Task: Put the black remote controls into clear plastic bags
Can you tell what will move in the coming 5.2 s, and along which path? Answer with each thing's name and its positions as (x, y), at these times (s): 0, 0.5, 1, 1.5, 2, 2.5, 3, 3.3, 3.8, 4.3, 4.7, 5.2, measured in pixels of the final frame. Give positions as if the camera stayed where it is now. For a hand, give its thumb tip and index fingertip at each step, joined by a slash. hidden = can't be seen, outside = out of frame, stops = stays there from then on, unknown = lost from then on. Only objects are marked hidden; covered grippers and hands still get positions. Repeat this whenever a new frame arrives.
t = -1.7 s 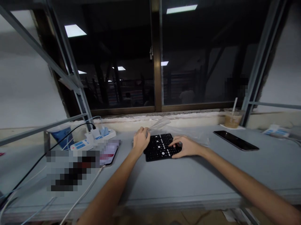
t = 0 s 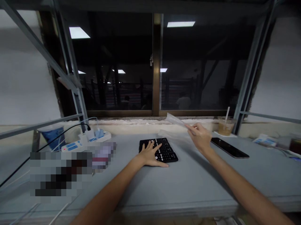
black remote control: (160, 159) (160, 155) (144, 144) (139, 139) (139, 138) (160, 146) (176, 131) (179, 127) (169, 129) (176, 124) (177, 133) (177, 134)
black remote control: (159, 153) (157, 149) (140, 141) (134, 138) stops
black remote control: (156, 147) (152, 144) (136, 139) (130, 137) stops
black remote control: (153, 142) (148, 140) (131, 137) (126, 136) stops
clear plastic bag: (181, 122) (175, 137) (175, 136) (157, 146) (156, 154) (157, 154) (159, 154) (150, 152) (137, 143) (137, 147) (138, 145) (139, 144)
left hand: (168, 169)/(161, 144) (169, 161)/(157, 142) (154, 147)/(140, 136) (146, 145)/(141, 137) (143, 139)/(141, 133) (168, 151)/(169, 140) (169, 161)/(169, 150) (161, 153)/(160, 153) (150, 143)/(152, 133) (150, 145)/(154, 143) (150, 144)/(154, 142) (159, 146)/(157, 141)
right hand: (190, 129)/(186, 126) (180, 144)/(179, 145) (182, 143)/(178, 138) (165, 150)/(160, 146) (166, 154)/(163, 155) (170, 138)/(165, 135) (183, 130)/(182, 134) (181, 130)/(183, 125) (180, 136)/(171, 135) (184, 130)/(182, 123) (187, 128)/(186, 125) (187, 128)/(186, 126)

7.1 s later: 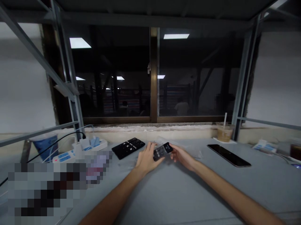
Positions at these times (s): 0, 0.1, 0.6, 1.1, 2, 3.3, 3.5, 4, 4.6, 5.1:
black remote control: (157, 154) (157, 153) (150, 158) (147, 161) (149, 161) (139, 158) stops
black remote control: (131, 150) (131, 150) (131, 150) (131, 150) (131, 150) (131, 149) (132, 148) (125, 134) (163, 153) (169, 147)
clear plastic bag: (147, 158) (147, 158) (145, 160) (152, 159) (153, 159) (141, 157) stops
clear plastic bag: hidden hidden hidden hidden hidden (173, 143) (171, 135) (146, 166) (151, 169) (152, 169)
left hand: (163, 157)/(158, 146) (162, 158)/(156, 147) (161, 159)/(160, 147) (168, 165)/(167, 152) (160, 161)/(155, 156) (134, 152)/(131, 147) (133, 151)/(130, 145) (129, 135)/(124, 131) (163, 158)/(162, 148) (159, 162)/(150, 150)
right hand: (169, 144)/(168, 149) (171, 143)/(170, 147) (172, 146)/(170, 147) (169, 154)/(167, 156) (170, 152)/(169, 149) (182, 146)/(178, 144) (179, 141)/(175, 140) (157, 173)/(154, 170) (170, 143)/(166, 144) (177, 144)/(175, 148)

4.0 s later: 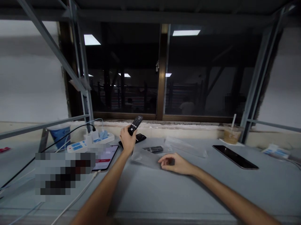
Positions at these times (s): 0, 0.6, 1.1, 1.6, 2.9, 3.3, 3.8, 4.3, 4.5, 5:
black remote control: (133, 128) (170, 147) (174, 143) (175, 141) (173, 134) (174, 136) (177, 140) (177, 143) (177, 143) (174, 145)
clear plastic bag: (151, 160) (156, 162) (156, 163) (153, 159) (142, 147) (140, 147) (137, 150) (138, 150) (138, 150) (138, 154)
left hand: (135, 130)/(131, 126) (168, 153)/(168, 144) (163, 157)/(154, 145) (169, 160)/(166, 146) (152, 143)/(152, 143) (153, 143)/(154, 142) (158, 144)/(157, 136) (160, 151)/(164, 140) (161, 150)/(163, 141) (163, 155)/(161, 149)
right hand: (162, 166)/(158, 164) (176, 140)/(171, 141) (182, 142)/(180, 145) (183, 143)/(179, 145) (184, 142)/(174, 141) (184, 137)/(184, 132) (189, 136)/(186, 133) (188, 137)/(185, 135) (188, 137)/(185, 135) (182, 137)/(182, 137)

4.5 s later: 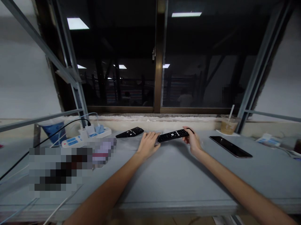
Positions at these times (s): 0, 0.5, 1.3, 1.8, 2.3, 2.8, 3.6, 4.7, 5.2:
black remote control: (174, 135) (171, 138) (158, 147) (165, 137) (155, 145) (149, 149) (146, 149) (148, 145) (148, 145)
clear plastic bag: (135, 144) (135, 147) (140, 146) (148, 143) (152, 145) (153, 148) (150, 148) (151, 145) (151, 145)
clear plastic bag: hidden hidden hidden hidden hidden hidden (178, 136) (160, 153) (156, 158)
left hand: (159, 143)/(160, 134) (160, 147)/(159, 141) (169, 152)/(166, 137) (162, 145)/(158, 138) (167, 150)/(164, 139) (172, 153)/(168, 142) (165, 148)/(165, 145) (155, 151)/(149, 137) (132, 136)/(128, 132)
right hand: (185, 129)/(183, 128) (179, 130)/(179, 130) (165, 144)/(164, 152) (179, 129)/(176, 140) (171, 140)/(165, 134) (167, 146)/(164, 137) (180, 143)/(177, 137) (172, 154)/(166, 155) (163, 160)/(159, 159)

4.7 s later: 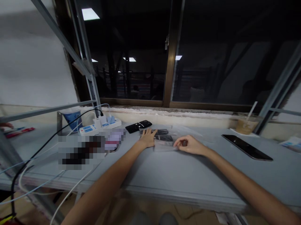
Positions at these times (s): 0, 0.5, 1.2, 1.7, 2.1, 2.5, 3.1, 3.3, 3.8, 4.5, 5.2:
black remote control: (140, 128) (139, 126) (139, 126) (138, 125) (156, 114) (180, 131) (184, 126) (185, 125) (186, 122) (181, 120) (179, 122)
clear plastic bag: (168, 146) (164, 150) (170, 151) (166, 151) (163, 151) (163, 151) (158, 147) (151, 138) (152, 117) (158, 132) (157, 129)
left hand: (162, 143)/(157, 130) (140, 128)/(137, 124) (137, 131)/(136, 128) (138, 128)/(134, 125) (153, 121)/(151, 114) (172, 137)/(172, 129) (179, 157)/(176, 151) (168, 135)/(168, 135) (158, 128)/(160, 126) (161, 132)/(166, 132) (164, 131)/(165, 131)
right hand: (180, 148)/(174, 149) (171, 153)/(166, 151) (180, 151)/(177, 150) (179, 157)/(171, 149) (178, 134)/(171, 131) (188, 123)/(186, 132) (193, 126)/(189, 125) (195, 125)/(190, 123) (187, 124)/(188, 120) (193, 131)/(181, 123) (191, 131)/(179, 129)

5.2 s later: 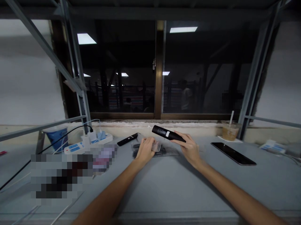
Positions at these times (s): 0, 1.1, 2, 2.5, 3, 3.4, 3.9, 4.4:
black remote control: (169, 135) (178, 128) (176, 142) (168, 146) (158, 153) (165, 143) (160, 147) (154, 154)
clear plastic bag: (149, 143) (144, 142) (138, 150) (139, 153) (143, 154) (154, 146) (155, 148) (158, 153)
left hand: (156, 144)/(157, 144) (152, 145)/(155, 147) (161, 152)/(159, 146) (161, 152)/(160, 146) (167, 154)/(165, 146) (160, 149)/(157, 142) (165, 152)/(159, 145) (170, 155)/(164, 149)
right hand: (182, 142)/(170, 141) (185, 132)/(186, 128) (184, 135)/(184, 136) (176, 138)/(169, 140) (169, 145)/(161, 149) (179, 136)/(174, 140) (174, 142)/(170, 137) (172, 144)/(168, 141)

